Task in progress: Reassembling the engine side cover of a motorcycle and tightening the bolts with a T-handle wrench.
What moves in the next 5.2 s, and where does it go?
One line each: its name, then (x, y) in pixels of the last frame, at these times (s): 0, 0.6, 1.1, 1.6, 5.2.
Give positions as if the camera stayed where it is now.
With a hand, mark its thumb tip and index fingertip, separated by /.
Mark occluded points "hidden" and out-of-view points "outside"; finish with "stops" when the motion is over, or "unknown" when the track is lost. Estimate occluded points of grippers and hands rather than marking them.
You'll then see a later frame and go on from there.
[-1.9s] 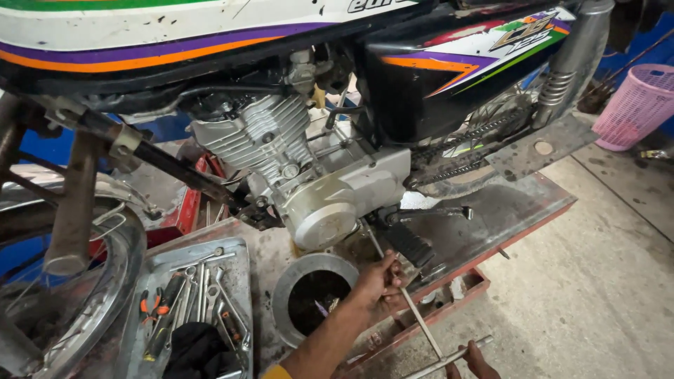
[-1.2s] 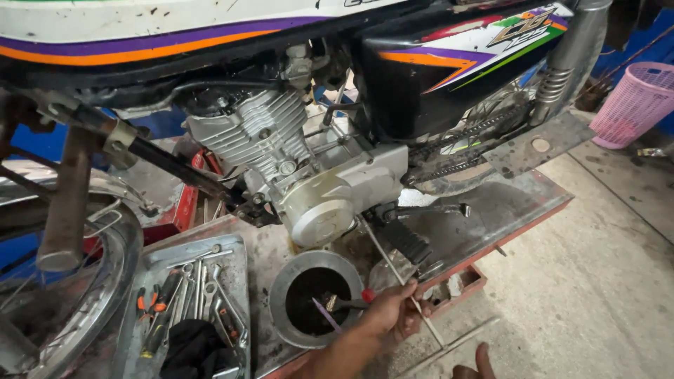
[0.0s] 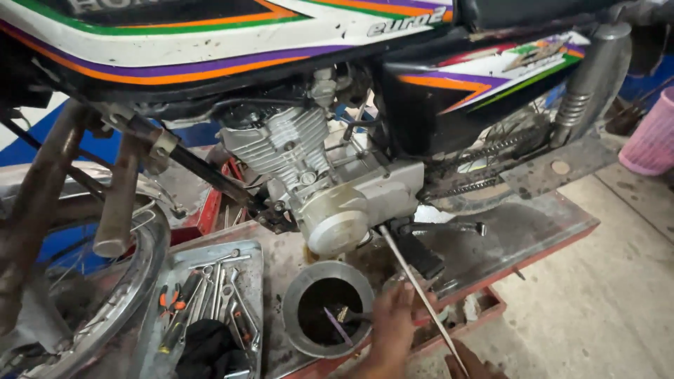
steel T-handle wrench: (427, 303) (452, 252) (453, 263) (455, 260) (348, 350)
left hand: (412, 281)/(423, 283) (426, 269)/(428, 244) outside/(481, 317) (475, 354)/(478, 300) (287, 358)/(287, 326)
right hand: (454, 356)/(450, 337) (487, 283)/(461, 276) (530, 281)/(464, 275) (513, 288)/(475, 266) outside

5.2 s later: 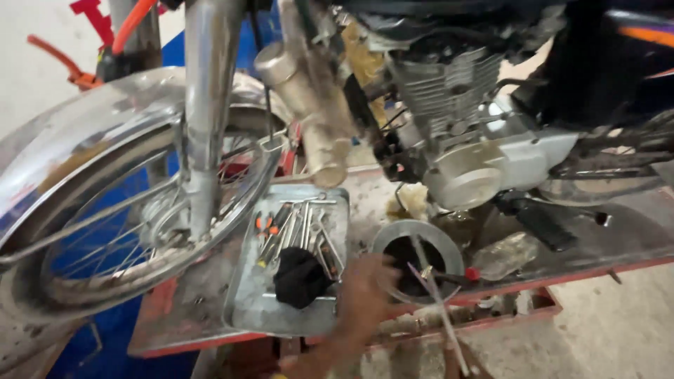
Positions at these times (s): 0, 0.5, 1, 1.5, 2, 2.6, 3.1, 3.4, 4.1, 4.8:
steel T-handle wrench: (440, 305) (291, 251) stops
black cloth: (300, 277) (252, 253) (365, 282) (504, 148) (524, 158) (492, 187) (469, 190) (502, 215) (460, 172) (479, 176)
left hand: (418, 292)/(412, 266) (225, 255)/(231, 271) (351, 270)/(375, 269) (426, 281)/(433, 285) (438, 255)/(445, 260) (441, 261)/(448, 265) (491, 218)/(444, 185) (454, 182)/(442, 216) (390, 196)/(394, 217) (400, 229)/(398, 238)
right hand: (445, 347)/(440, 347) (299, 298)/(305, 271) (362, 272)/(369, 259) (497, 153)/(514, 134) (499, 166)/(493, 154) (437, 217)/(422, 211) (518, 150)/(526, 186) (576, 124)/(584, 168) (436, 172)/(446, 164) (468, 164)/(509, 159)

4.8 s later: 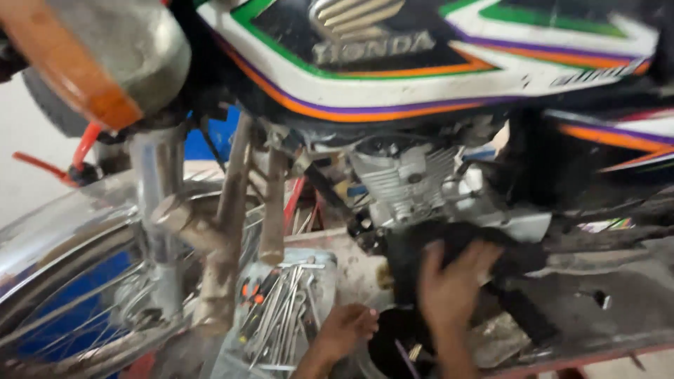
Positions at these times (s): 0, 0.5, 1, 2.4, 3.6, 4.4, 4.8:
black cloth: (453, 258) (478, 254) (460, 259) (498, 265) (421, 324) outside outside
left hand: (375, 312)/(374, 321) (357, 329)/(356, 345) (359, 330)/(361, 342) (474, 298)/(475, 297) (442, 364)/(456, 354) (285, 378)/outside outside
right hand: (435, 250)/(479, 243) (522, 222)/(552, 226) (507, 239)/(506, 248) (535, 235)/(511, 239) (445, 287)/(441, 304) outside outside

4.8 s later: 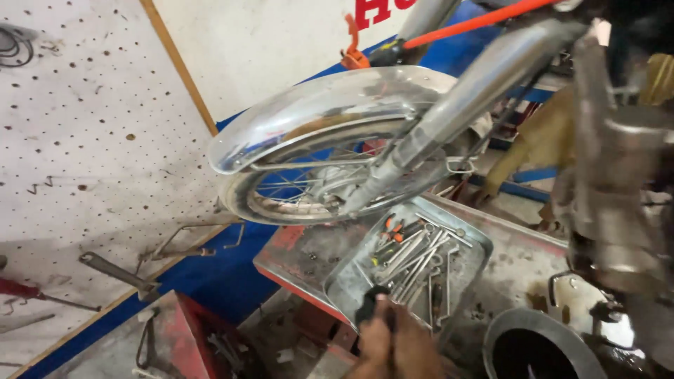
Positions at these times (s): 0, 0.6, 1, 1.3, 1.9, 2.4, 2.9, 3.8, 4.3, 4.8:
black cloth: (374, 307) (389, 314) (331, 307) (267, 338) (245, 302) (297, 282) (328, 293) (339, 322) (413, 286) (413, 291)
bent metal gear shift lever: (144, 345) (144, 345) (140, 361) (123, 374) (185, 296) (236, 298) (268, 312) (295, 288) (332, 303) outside
left hand: (384, 300)/(382, 325) (276, 326)/(283, 313) (175, 372)/outside (157, 368)/outside (179, 329)/(196, 340) (237, 331)/(238, 363) (261, 347)/(262, 376) (282, 335)/(278, 373) (327, 349)/outside outside
right hand: (389, 321)/(389, 314) (367, 298)/(380, 285) (299, 297)/(310, 281) (221, 320)/(247, 306) (186, 311)/(199, 307) (249, 279)/(244, 283) (288, 275)/(271, 297) (289, 339)/(279, 325) (392, 272)/(394, 270) (655, 372)/(610, 356)

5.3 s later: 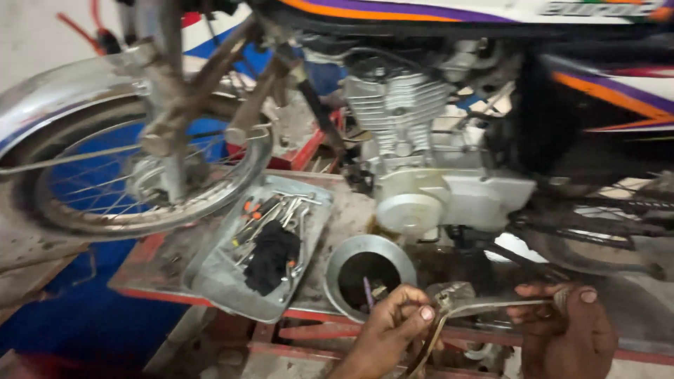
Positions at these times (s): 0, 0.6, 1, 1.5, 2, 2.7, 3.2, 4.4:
bent metal gear shift lever: (453, 307) (490, 297) (493, 288) (486, 275) (472, 233) (470, 230) (471, 222) (469, 230)
left hand: (430, 310)/(425, 310) (464, 286)/(465, 315) (464, 282)/(457, 299) (460, 274)/(458, 290) (415, 250)/(414, 258) (412, 249)/(407, 255) (412, 235)/(410, 243) (457, 237)/(444, 232)
right hand: (586, 285)/(548, 290) (612, 275)/(577, 283) (610, 266)/(570, 273) (595, 253)/(561, 260) (561, 240)/(538, 240) (548, 239)/(530, 242) (546, 235)/(528, 237) (545, 246)/(532, 246)

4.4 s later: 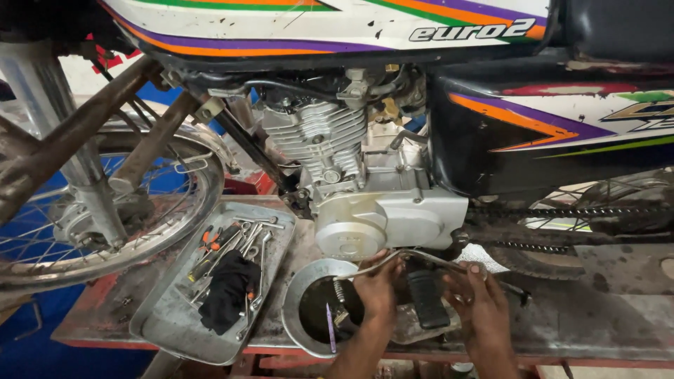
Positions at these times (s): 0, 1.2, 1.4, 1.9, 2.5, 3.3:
left hand: (397, 258)/(385, 254) (401, 266)/(394, 251) (404, 261)/(395, 250) (397, 260)/(388, 250) (394, 263)/(383, 254) (373, 265)/(380, 254)

